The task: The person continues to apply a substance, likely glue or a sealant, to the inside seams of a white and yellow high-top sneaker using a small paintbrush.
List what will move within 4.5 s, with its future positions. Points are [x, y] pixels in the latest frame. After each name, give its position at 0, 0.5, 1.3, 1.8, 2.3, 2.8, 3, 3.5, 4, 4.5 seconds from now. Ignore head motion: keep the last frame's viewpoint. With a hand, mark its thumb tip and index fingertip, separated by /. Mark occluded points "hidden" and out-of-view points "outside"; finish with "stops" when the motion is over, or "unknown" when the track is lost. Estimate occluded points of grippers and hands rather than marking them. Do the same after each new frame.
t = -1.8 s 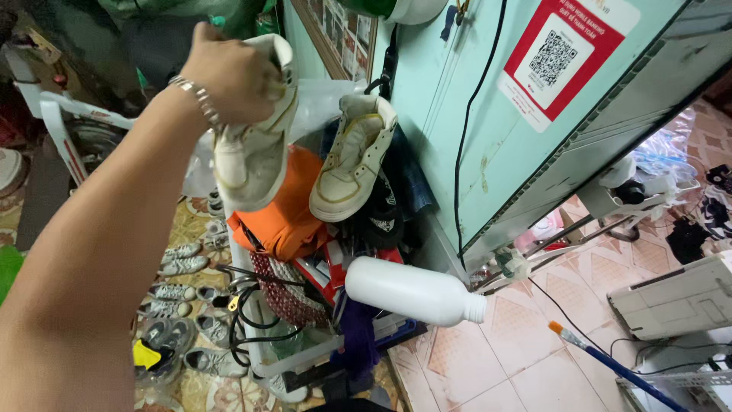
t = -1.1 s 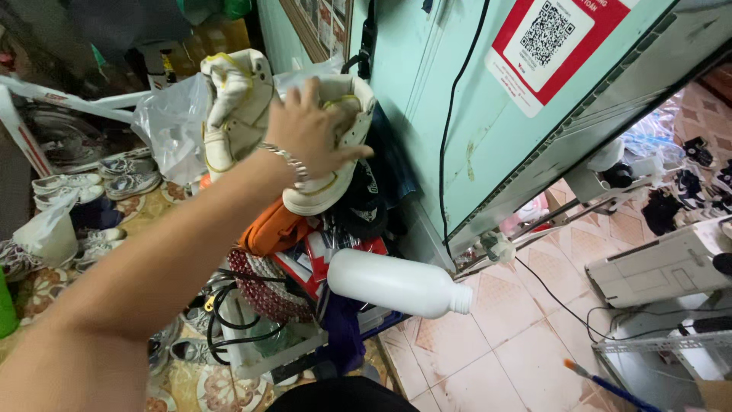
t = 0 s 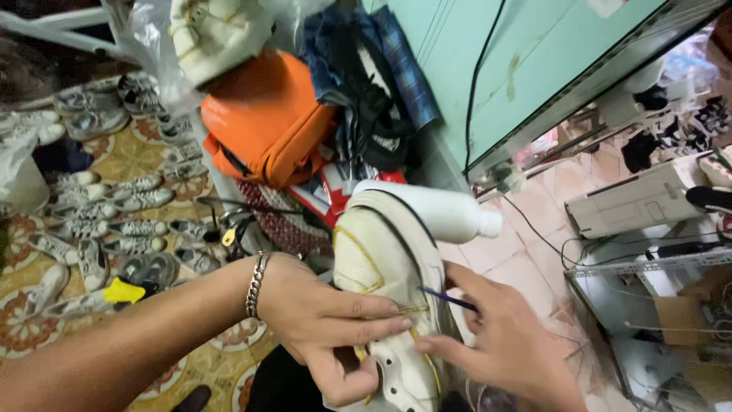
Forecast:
white and yellow high-top sneaker: [391, 303] [332, 320] [315, 322] [340, 315] [351, 311] [368, 302] [362, 302] [361, 298] [365, 295] [367, 296]
small blue paintbrush: [457, 302] [383, 310] [366, 307] [449, 292] [637, 280] [558, 236] [540, 232] [517, 230] [516, 231] [544, 236]
left hand: [354, 368]/[364, 371] [285, 280]/[323, 247] [292, 294]/[279, 300] [327, 302]/[338, 298] [361, 311]/[326, 309] [352, 275]/[338, 291] [342, 284]/[337, 292] [333, 291]/[321, 246] [332, 284]/[319, 218] [331, 281]/[320, 217]
right hand: [418, 339]/[437, 288] [359, 316]/[370, 311] [348, 308]/[356, 299] [456, 322]/[440, 303] [707, 310]/[710, 319] [594, 236]/[610, 238] [589, 242]/[584, 236] [528, 224]/[532, 229] [530, 223]/[534, 230] [607, 227]/[606, 230]

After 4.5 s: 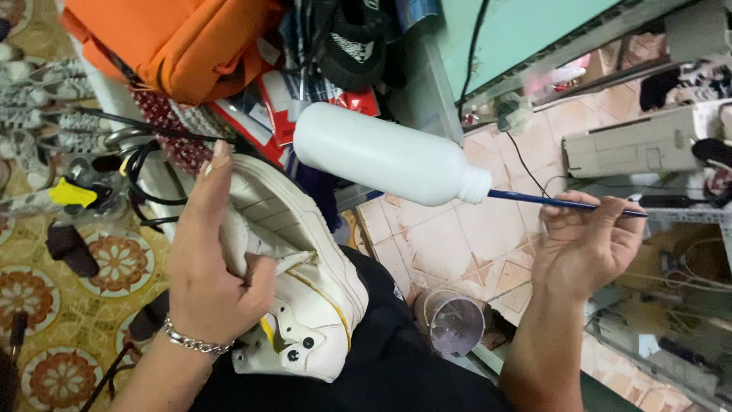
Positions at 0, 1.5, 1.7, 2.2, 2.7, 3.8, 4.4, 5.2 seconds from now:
white and yellow high-top sneaker: [297, 270] [285, 280] [280, 281] [281, 280] [283, 279] [281, 281] [279, 280] [296, 267]
small blue paintbrush: [538, 200] hidden [454, 223] [359, 273] [353, 272] [355, 279] [370, 280] [368, 264]
left hand: [248, 250]/[226, 165] [255, 253]/[206, 173] [255, 251]/[197, 165] [255, 251]/[187, 153] [253, 251]/[189, 152] [256, 249]/[187, 144] [261, 246]/[190, 140] [289, 234]/[218, 125]

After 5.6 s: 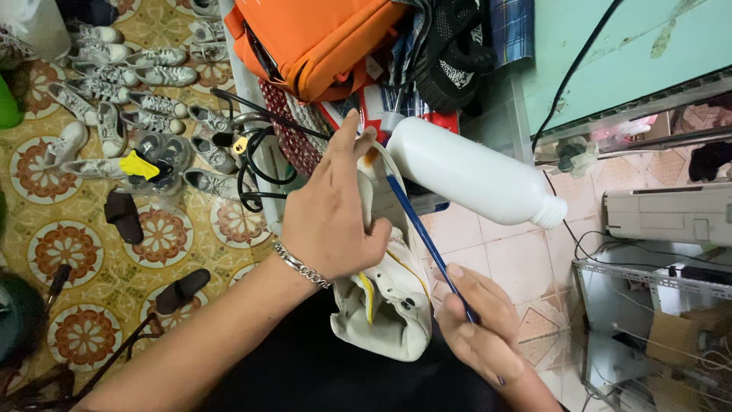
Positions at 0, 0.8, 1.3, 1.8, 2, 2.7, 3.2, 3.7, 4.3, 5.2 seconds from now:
small blue paintbrush: [435, 256] [483, 284] [499, 279] [502, 272] [471, 271] [457, 275] [454, 262] [530, 268] [477, 273] [479, 271]
left hand: [378, 222]/[352, 119] [376, 226]/[353, 122] [374, 226]/[355, 124] [371, 226]/[352, 127] [370, 224]/[352, 128] [383, 224]/[369, 130] [380, 223]/[360, 125] [375, 221]/[353, 123] [376, 220]/[355, 126] [376, 219]/[359, 124]
right hand: [452, 302]/[471, 292] [514, 308]/[521, 317] [525, 298]/[564, 340] [536, 286]/[513, 294] [505, 303]/[509, 313] [479, 338]/[495, 362] [473, 327]/[465, 309] [639, 336]/[588, 317] [540, 368]/[535, 362] [508, 318]/[538, 344]

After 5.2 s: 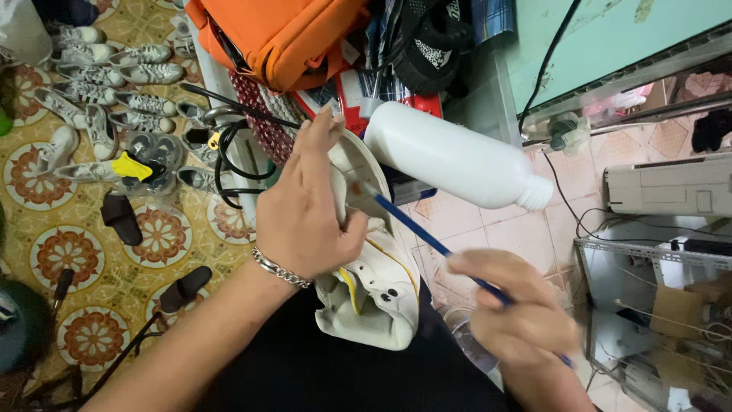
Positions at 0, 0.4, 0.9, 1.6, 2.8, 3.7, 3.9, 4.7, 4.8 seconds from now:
white and yellow high-top sneaker: [371, 243] [369, 247] [353, 250] [367, 242] [363, 239] [362, 237] [366, 238] [355, 244] [357, 243]
small blue paintbrush: [455, 261] [613, 259] [673, 278] [587, 217] [559, 206] [650, 242] [664, 236] [450, 266] [446, 265]
left hand: [352, 213]/[324, 116] [355, 211]/[339, 136] [333, 201]/[294, 143] [354, 213]/[324, 168] [347, 215]/[323, 179] [350, 208]/[317, 176] [345, 209]/[321, 176] [307, 210]/[288, 174] [311, 210]/[293, 178]
right hand: [485, 308]/[516, 333] outside/[699, 314] outside [640, 230]/[655, 240] [625, 208]/[632, 212] outside outside [528, 291]/[514, 304] [499, 290]/[488, 298]

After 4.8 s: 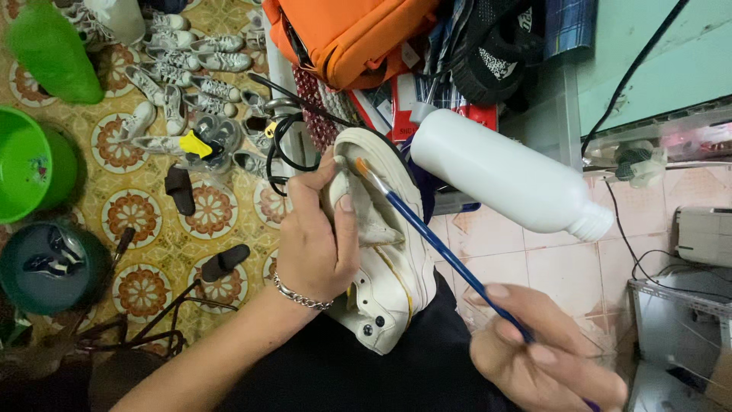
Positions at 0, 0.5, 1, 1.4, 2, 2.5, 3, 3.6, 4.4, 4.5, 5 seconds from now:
white and yellow high-top sneaker: [383, 243] [389, 241] [398, 236] [410, 238] [407, 238] [410, 240] [401, 245] stops
small blue paintbrush: [471, 280] [481, 282] [520, 280] [559, 238] [495, 257] [567, 306] outside [677, 280] [614, 234] [610, 233] [614, 246]
left hand: [343, 203]/[331, 170] [355, 201]/[344, 164] [389, 217]/[369, 168] [395, 234]/[365, 143] [397, 233]/[364, 144] [401, 234]/[373, 147] [385, 224]/[369, 173] [380, 219]/[361, 167] [379, 223]/[362, 179] [380, 223]/[363, 176] [379, 224]/[364, 173]
right hand: [525, 316]/[511, 323] [508, 324]/[549, 344] [509, 268]/[521, 271] [512, 232]/[559, 248] [484, 256]/[516, 278] [545, 295]/[579, 347] outside outside [649, 237]/[661, 245] [649, 237]/[663, 246] [693, 268]/[708, 277]

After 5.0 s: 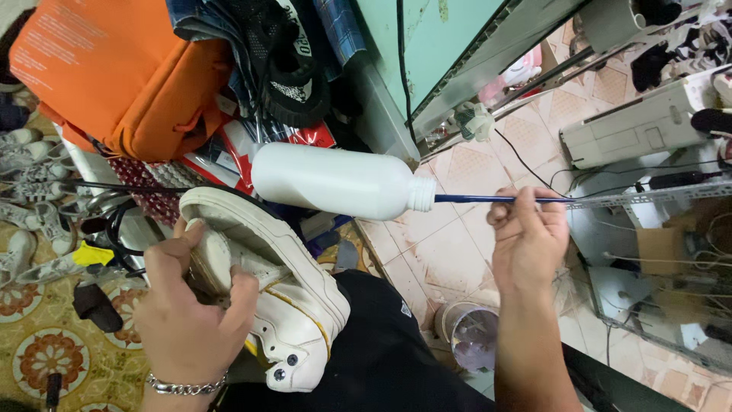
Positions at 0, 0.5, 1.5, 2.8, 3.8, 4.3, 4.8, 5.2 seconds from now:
white and yellow high-top sneaker: [272, 288] [268, 289] [253, 296] [257, 296] [257, 290] [257, 289] [261, 286] [264, 285]
small blue paintbrush: [469, 199] [558, 212] [342, 308] [334, 286] [352, 279] [361, 277] [358, 273] [356, 285]
left hand: [236, 277]/[197, 236] [230, 274]/[187, 241] [201, 278]/[174, 239] [186, 274]/[173, 238] [207, 269]/[181, 230] [213, 268]/[185, 228] [248, 293]/[205, 233] [263, 292]/[177, 222]
right hand: [526, 193]/[538, 196] [625, 213]/[633, 222] [365, 316]/[399, 332] [353, 296]/[384, 304] [358, 284]/[394, 292] [364, 279]/[390, 294] [346, 274]/[374, 276] [335, 286]/[373, 303]

